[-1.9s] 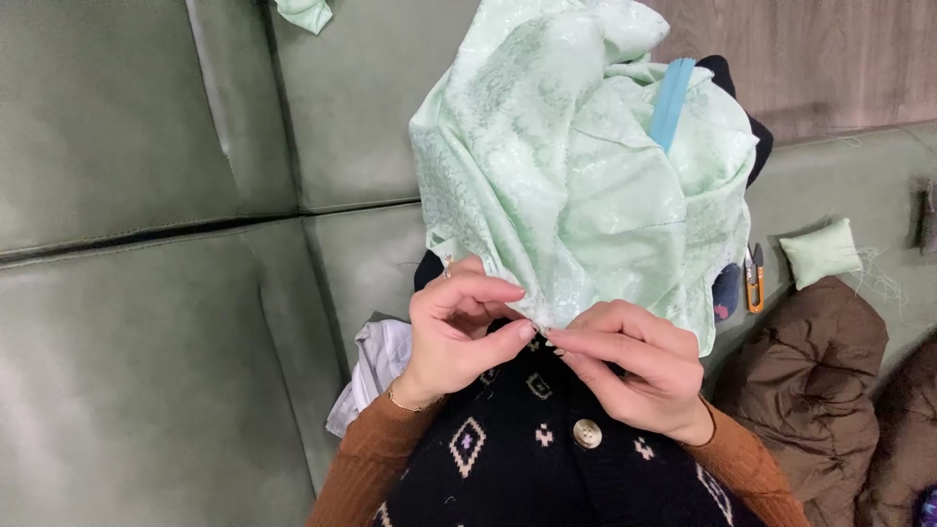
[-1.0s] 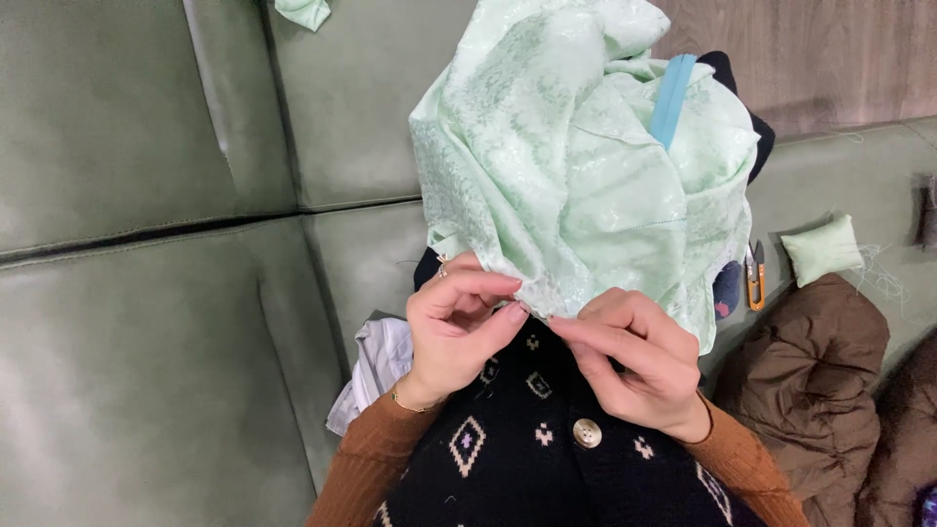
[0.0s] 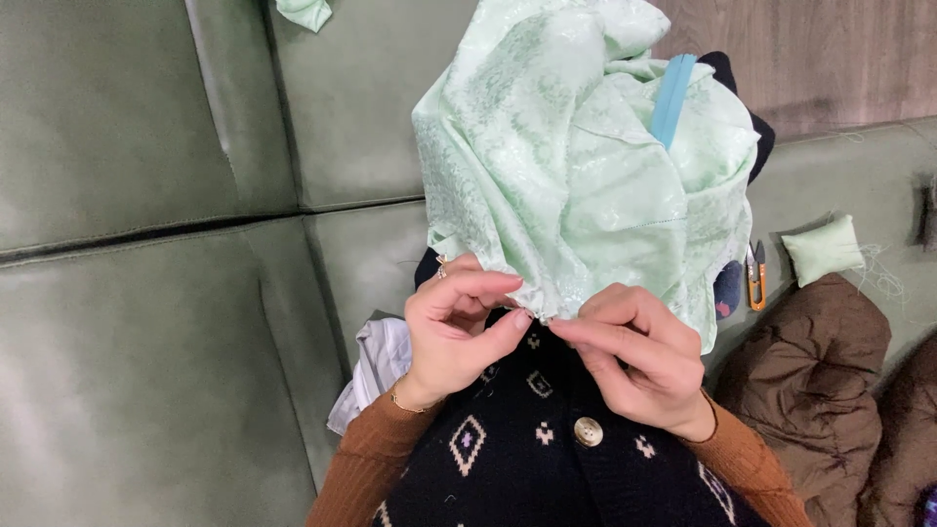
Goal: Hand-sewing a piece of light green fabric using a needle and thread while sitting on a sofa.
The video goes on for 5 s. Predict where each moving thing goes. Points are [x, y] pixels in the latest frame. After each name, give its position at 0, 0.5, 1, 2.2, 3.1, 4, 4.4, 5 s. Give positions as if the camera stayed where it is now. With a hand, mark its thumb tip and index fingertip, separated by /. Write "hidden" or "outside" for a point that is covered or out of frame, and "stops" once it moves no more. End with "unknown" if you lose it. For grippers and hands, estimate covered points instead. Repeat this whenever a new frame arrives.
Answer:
sewing needle with thread: [543, 321] [543, 325] [546, 323] [540, 320] [540, 317] [545, 314] [545, 310] [555, 280]
left hand: [525, 316]/[513, 283] [521, 318]/[509, 286] [531, 322]/[520, 279] [518, 313]/[506, 279] [525, 318]/[510, 287] [527, 318]/[507, 285] [533, 310]/[511, 256] [578, 290]/[571, 257]
right hand: [577, 323]/[556, 322] [566, 328]/[550, 326] [574, 316]/[557, 321] [567, 316]/[553, 321] [566, 318]/[550, 321] [564, 311]/[555, 320] [563, 305]/[555, 315] [568, 272]/[582, 303]

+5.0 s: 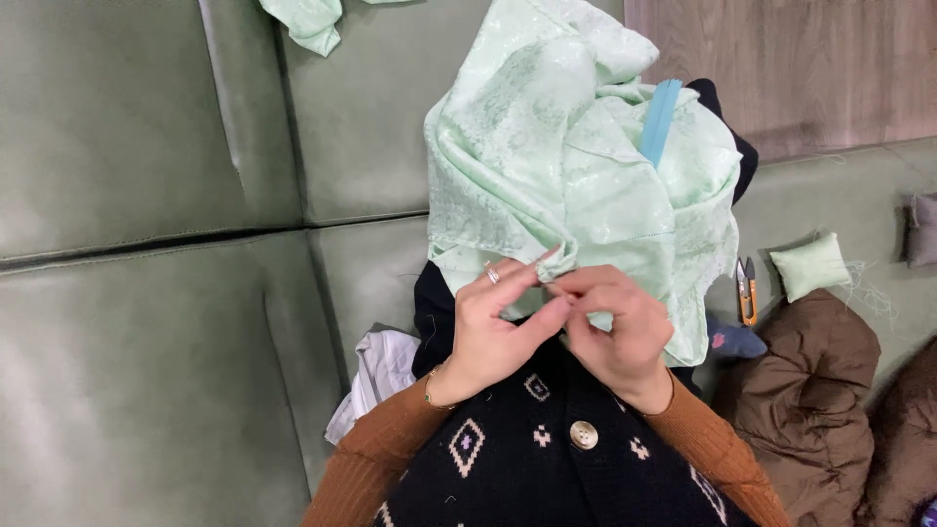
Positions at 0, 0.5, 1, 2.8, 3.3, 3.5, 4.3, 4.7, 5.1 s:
large light green patterned fabric: [577, 179] [574, 173] [574, 174] [569, 178] [562, 169] [581, 182] [572, 152] [555, 160] [534, 150]
sewing needle with thread: [548, 285] [563, 264] [769, 136] hidden hidden hidden hidden hidden [516, 299]
left hand: [569, 295]/[562, 263] [557, 273]/[572, 247] [522, 287]/[550, 289] [502, 280]/[517, 262] [572, 271]/[595, 270] [475, 195]/[493, 173] [439, 231]/[437, 206] [504, 271]/[508, 246] [485, 290]/[475, 261]
right hand: [560, 278]/[574, 307] [568, 257]/[572, 254] [808, 108]/[808, 124] [902, 176]/[820, 178] [657, 322]/[663, 330] [797, 368]/[778, 328] [694, 338]/[689, 341] [664, 349]/[662, 356] [534, 308]/[528, 295]

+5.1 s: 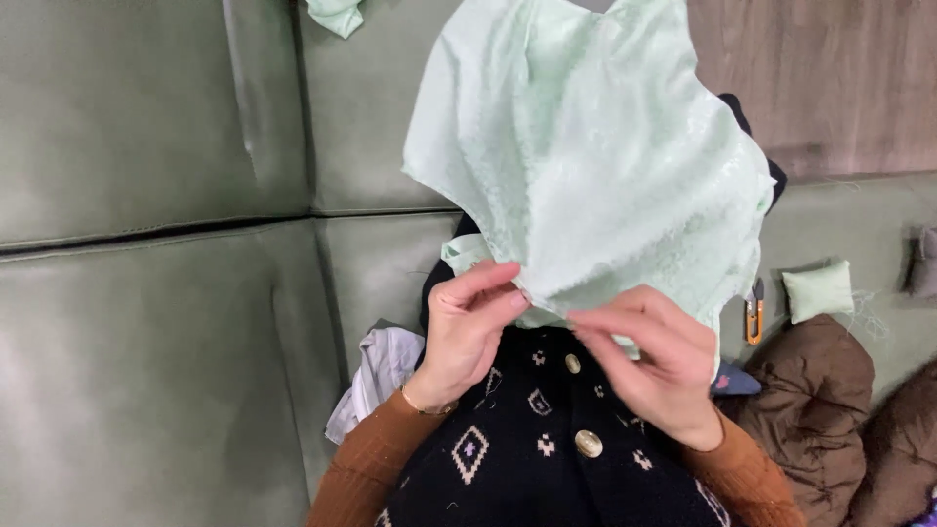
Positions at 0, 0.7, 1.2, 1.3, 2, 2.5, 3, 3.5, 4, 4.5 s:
sewing needle with thread: [564, 316] [522, 305] [525, 310] [525, 311] [527, 316] [530, 322] [529, 314] [524, 314] [529, 321] [536, 322]
left hand: [523, 301]/[516, 270] [517, 311]/[501, 276] [518, 316]/[503, 286] [518, 315]/[502, 285] [520, 318]/[509, 282] [522, 323]/[510, 284] [519, 312]/[503, 274] [517, 311]/[505, 280] [520, 320]/[509, 283] [525, 321]/[507, 262]
right hand: [582, 326]/[578, 314] [553, 317]/[537, 305] [552, 326]/[542, 312] [554, 326]/[542, 313] [557, 324]/[543, 316] [554, 322]/[544, 318] [552, 316]/[543, 314] [552, 317]/[538, 314] [547, 324]/[540, 319] [542, 321]/[541, 319]

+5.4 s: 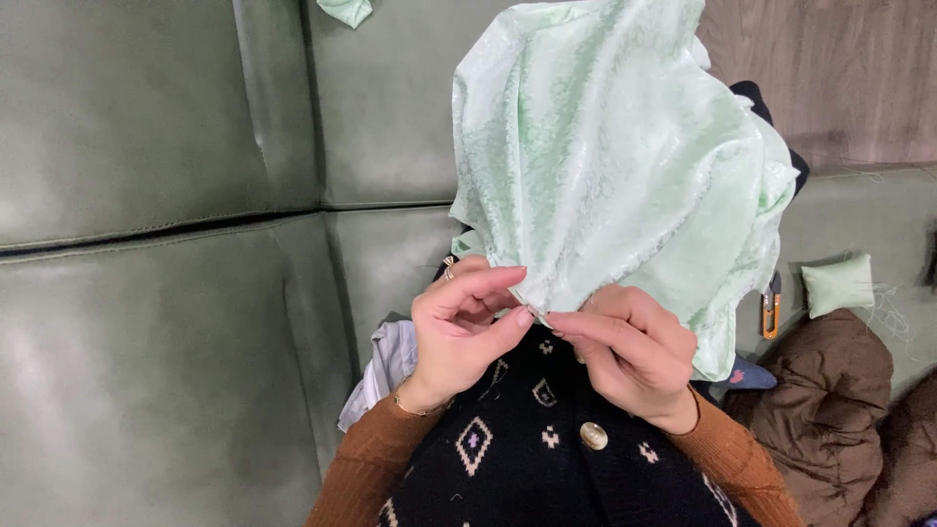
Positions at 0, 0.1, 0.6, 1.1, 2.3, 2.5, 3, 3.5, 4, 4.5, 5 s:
large light green patterned fabric: [616, 161] [616, 161] [618, 161] [619, 160] [621, 162] [622, 162] [621, 161] [623, 162] [623, 164] [627, 165] [628, 177]
left hand: [528, 314]/[516, 273] [528, 315]/[515, 272] [529, 317]/[518, 274] [531, 322]/[519, 284] [535, 326]/[522, 274] [536, 325]/[520, 266] [521, 312]/[509, 273] [525, 317]/[514, 281] [529, 321]/[516, 276] [532, 322]/[519, 273] [552, 280]/[551, 250]
right hand: [567, 315]/[556, 315] [569, 315]/[558, 316] [569, 316]/[556, 317] [560, 322]/[554, 321] [565, 320]/[557, 324] [558, 324]/[557, 320] [573, 315]/[557, 315] [565, 323]/[553, 319] [561, 325]/[553, 323] [558, 320]/[554, 322] [561, 288]/[568, 293]

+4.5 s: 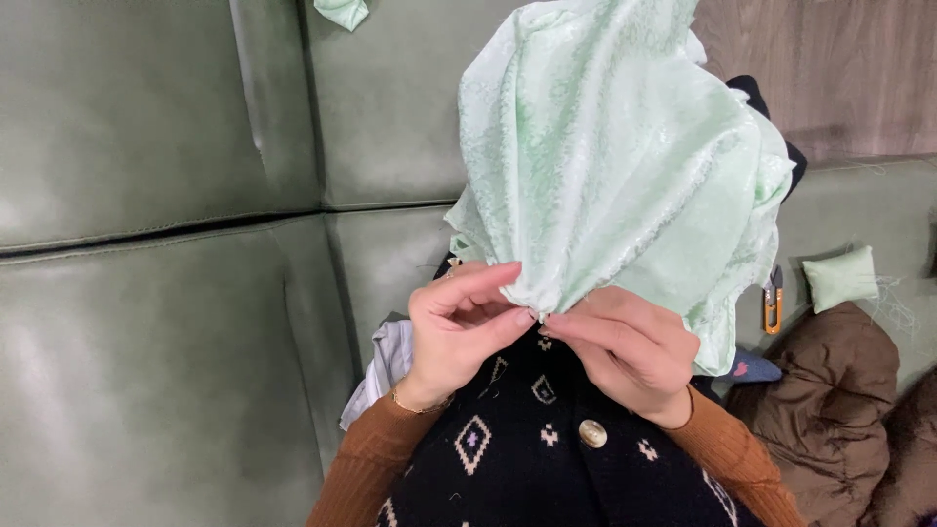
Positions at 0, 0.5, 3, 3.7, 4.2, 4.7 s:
left hand: [528, 316]/[514, 267] [547, 275]/[546, 245] [560, 252]/[563, 246] [457, 154]/[484, 163] [482, 192]/[480, 176] [523, 249]/[519, 220]
right hand: [552, 313]/[548, 315] [557, 282]/[563, 288] unknown

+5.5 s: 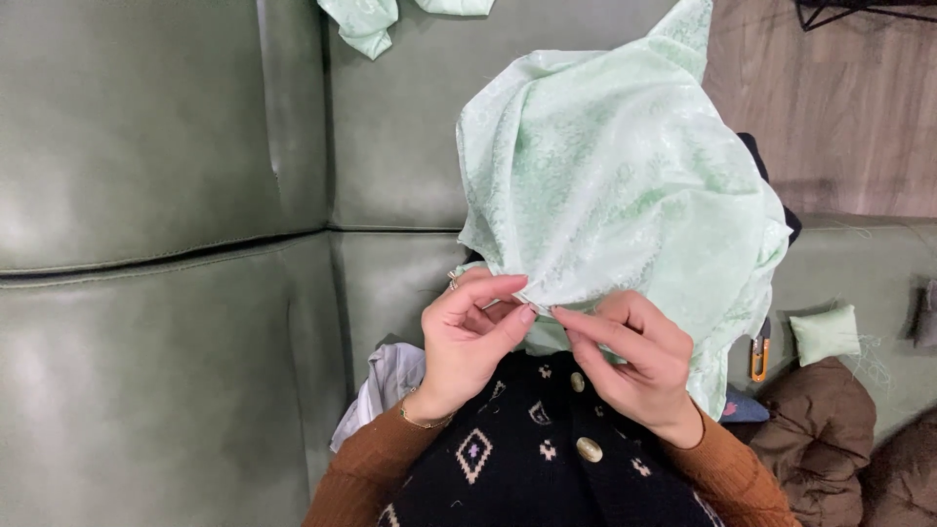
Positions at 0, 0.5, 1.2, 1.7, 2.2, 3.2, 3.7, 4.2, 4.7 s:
large light green patterned fabric: [618, 202] [622, 202] [628, 205] [632, 205] [631, 204] [633, 207] stops
sewing needle with thread: [545, 307] [545, 314] [551, 326] [555, 332] [545, 319] [544, 329] [551, 336] stops
left hand: [530, 310]/[520, 277] [535, 315]/[524, 279] [539, 324]/[527, 282] [544, 330]/[527, 276] [529, 319]/[520, 283] [534, 327]/[525, 289] [535, 331]/[528, 293] [539, 335]/[529, 290] [545, 335]/[532, 279]
right hand: [576, 319]/[561, 310] [572, 327]/[559, 318] [566, 331]/[559, 324] [562, 330]/[559, 328] [577, 325]/[562, 322] [583, 331]/[563, 328] [571, 341]/[563, 336] [566, 343]/[561, 336] [563, 335]/[565, 334]

